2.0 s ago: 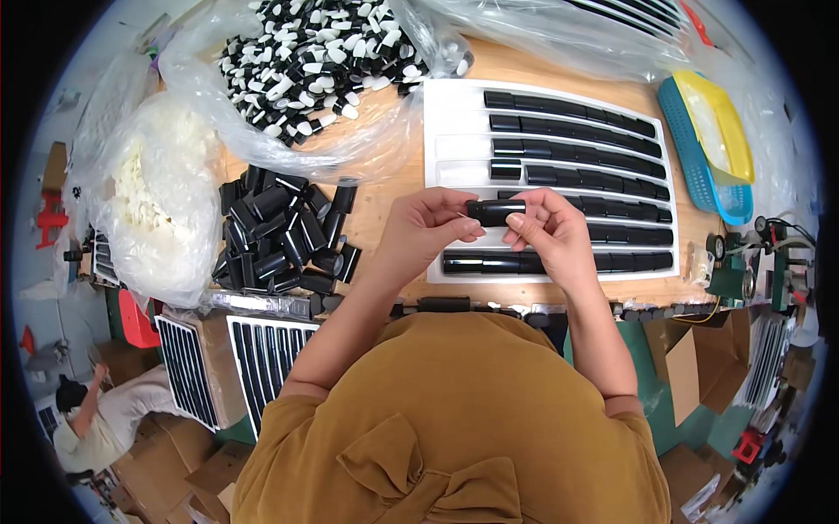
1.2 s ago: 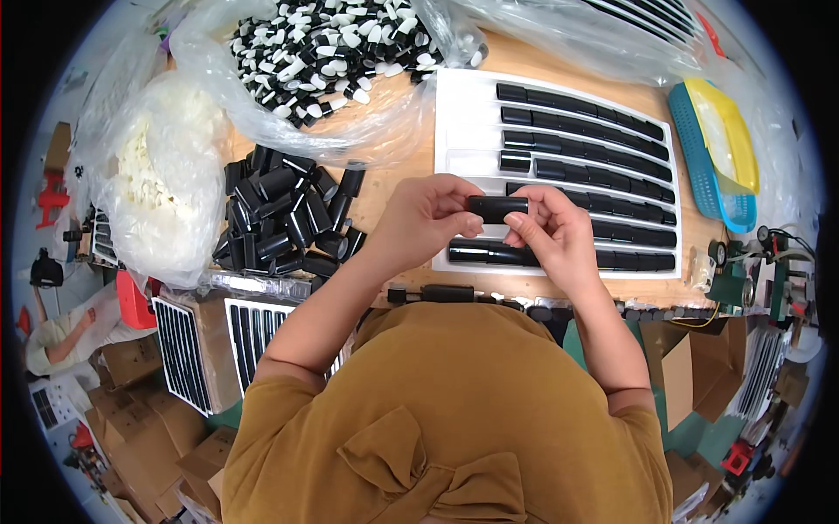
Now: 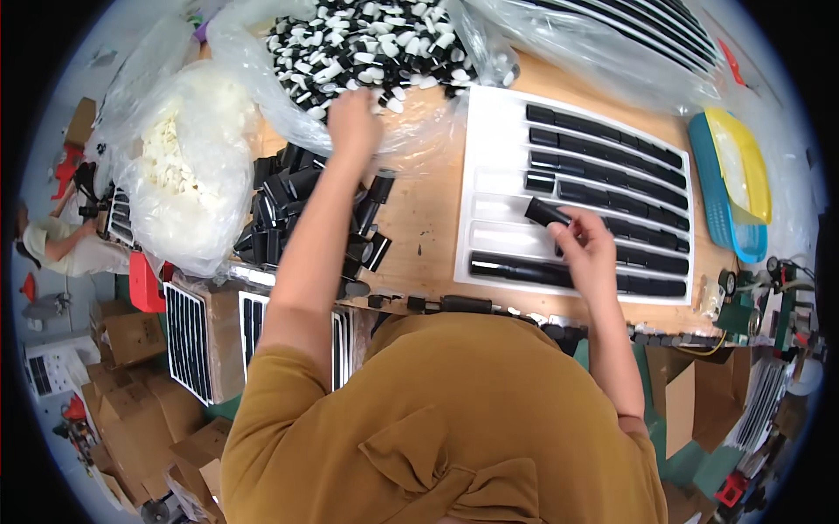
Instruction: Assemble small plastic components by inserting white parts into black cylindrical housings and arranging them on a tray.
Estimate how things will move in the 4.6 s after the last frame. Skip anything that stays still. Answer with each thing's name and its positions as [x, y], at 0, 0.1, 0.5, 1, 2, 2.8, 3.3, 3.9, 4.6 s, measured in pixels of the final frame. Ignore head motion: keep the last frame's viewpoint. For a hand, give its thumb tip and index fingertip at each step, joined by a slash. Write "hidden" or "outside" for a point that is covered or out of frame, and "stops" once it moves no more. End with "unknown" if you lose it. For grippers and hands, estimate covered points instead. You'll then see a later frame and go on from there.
black cylindrical housing: [547, 214] [551, 214] [493, 234] [497, 246] stops
black cylindrical housing: hidden [569, 246] [569, 246] [570, 245] [573, 237] [555, 231] [501, 258] [554, 227] [531, 252]
white-tipped insert with black base: hidden hidden [415, 108] [500, 200] [522, 215] [526, 223] hidden hidden hidden
left hand: [370, 111]/[375, 101] [360, 116]/[363, 109] [416, 113]/[411, 107] [497, 202]/[504, 188] [514, 220]/[519, 207] [526, 236]/[532, 218] [469, 157]/[512, 162] [389, 106]/[392, 89] [485, 163]/[478, 139]
right hand: [552, 224]/[560, 211] [557, 225]/[570, 215] [499, 240]/[516, 233] [582, 238]/[589, 233] [575, 257]/[557, 243] [559, 238]/[558, 222] [512, 263]/[503, 250] [559, 238]/[565, 225] [600, 250]/[610, 245]

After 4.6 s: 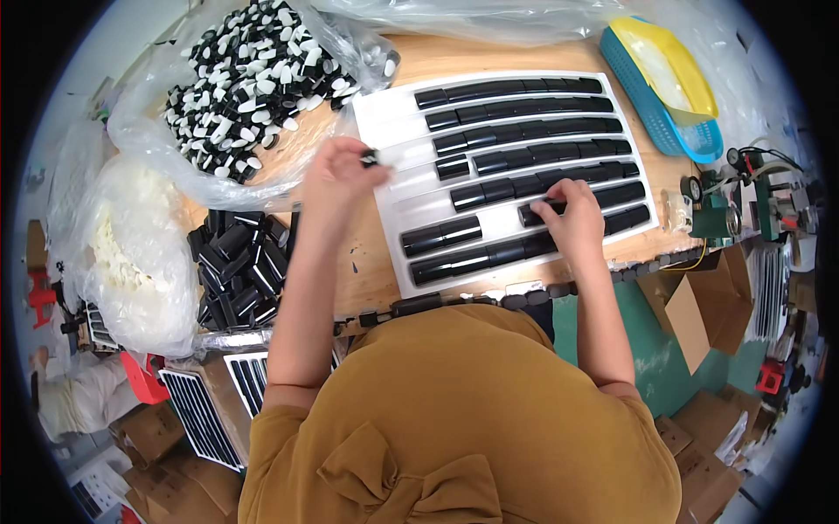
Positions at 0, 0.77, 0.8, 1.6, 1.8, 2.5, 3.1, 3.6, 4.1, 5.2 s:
black cylindrical housing: [537, 212] [539, 214] [535, 210] [497, 217] [491, 219] [443, 250] [511, 223] [498, 225] stops
black cylindrical housing: [562, 210] [562, 210] [562, 210] [562, 210] [562, 210] [562, 210] [564, 210] [565, 210] [561, 207] [502, 218]
white-tipped insert with black base: [375, 157] [476, 200] [474, 199] [468, 216] hidden hidden hidden hidden hidden hidden
white-tipped insert with black base: hidden hidden hidden hidden hidden hidden hidden [367, 135] [493, 203] hidden
left hand: [381, 164]/[368, 143] [465, 211]/[466, 193] [464, 210]/[465, 193] [467, 232]/[473, 205] [463, 235]/[470, 207] [404, 155]/[424, 148] [264, 150]/[256, 146] [369, 148]/[363, 132] [482, 213]/[480, 195] [458, 192]/[467, 184]
right hand: [539, 206]/[548, 197] [543, 223]/[537, 200] [540, 220]/[537, 197] [504, 226]/[499, 202] [501, 227]/[495, 204] [453, 259]/[445, 238] [517, 225]/[532, 213] [568, 206]/[584, 197] [550, 213]/[563, 194] [507, 223]/[502, 203]

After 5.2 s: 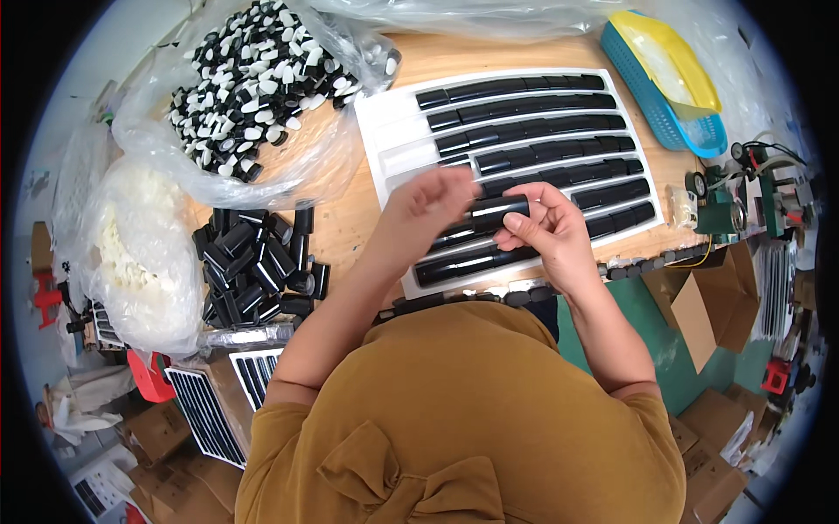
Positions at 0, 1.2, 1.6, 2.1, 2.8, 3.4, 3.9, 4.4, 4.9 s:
black cylindrical housing: [501, 212] [560, 198] [539, 211] stops
black cylindrical housing: [599, 198] [599, 198] [599, 198] [589, 202] [584, 199] [541, 203] [513, 214] [496, 224] [446, 268]
white-tipped insert with black base: hidden hidden [284, 133] [476, 184] [505, 193] [487, 191] [481, 209] hidden hidden
left hand: [459, 188]/[468, 180] [261, 162]/[247, 165] [291, 144]/[275, 133] [469, 192]/[467, 174] [494, 199]/[496, 183] [473, 200]/[477, 179] [481, 221]/[485, 201] [465, 226]/[473, 209] [386, 166]/[437, 152]
right hand: [508, 219]/[503, 199] [566, 207]/[570, 188] [548, 211]/[559, 206] [589, 203]/[612, 193] [570, 207]/[590, 197] [538, 217]/[534, 193] [518, 228]/[510, 204] [502, 240]/[493, 216] [456, 277]/[445, 256]

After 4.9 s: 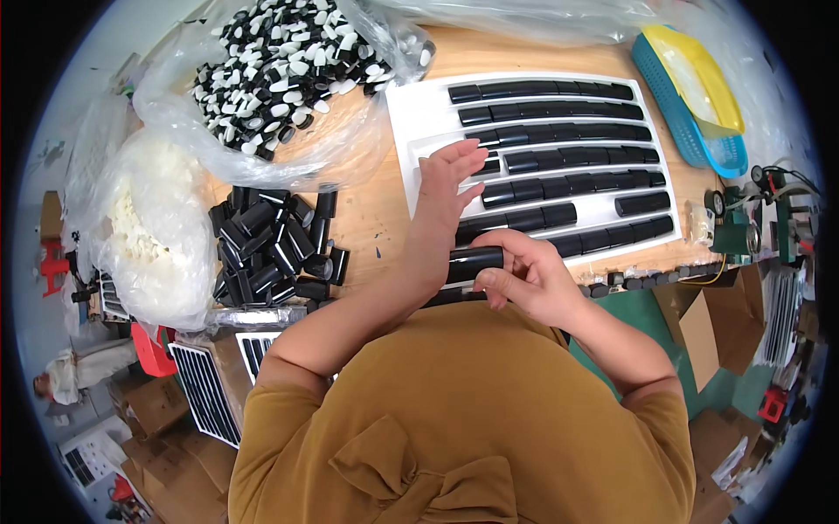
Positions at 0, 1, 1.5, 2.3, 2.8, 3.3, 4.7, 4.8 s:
black cylindrical housing: [475, 263] [593, 213] stops
black cylindrical housing: [629, 206] [629, 206] [626, 206] [562, 211] [542, 223] [486, 259] [613, 209] [611, 209]
white-tipped insert with black base: hidden [398, 116] [502, 172] [524, 202] hidden hidden hidden hidden
left hand: [421, 155]/[471, 146] [402, 121]/[397, 114] [499, 182]/[503, 167] [510, 210]/[514, 189] [519, 227]/[525, 209] [468, 148]/[520, 166] [299, 133]/[286, 137] [309, 127]/[295, 125]
right hand: [481, 273]/[470, 251] [599, 212]/[609, 208] [622, 212]/[646, 203] [562, 222]/[560, 204] [547, 237]/[545, 217] [494, 268]/[488, 248] [629, 209]/[635, 205] [626, 210]/[635, 202]

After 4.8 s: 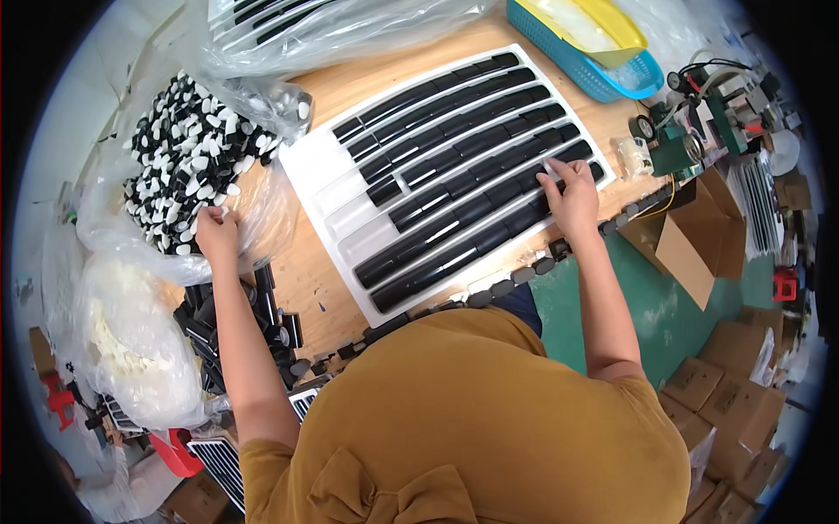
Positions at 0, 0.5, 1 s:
black cylindrical housing: [566, 157] [565, 160] [477, 205]
white-tipped insert with black base: [218, 214] [330, 207] [397, 209]
left hand: [229, 211]/[217, 213] [319, 202]/[325, 189] [384, 221]/[383, 195]
right hand: [544, 176]/[552, 163] [561, 162]/[581, 153] [476, 209]/[473, 176]

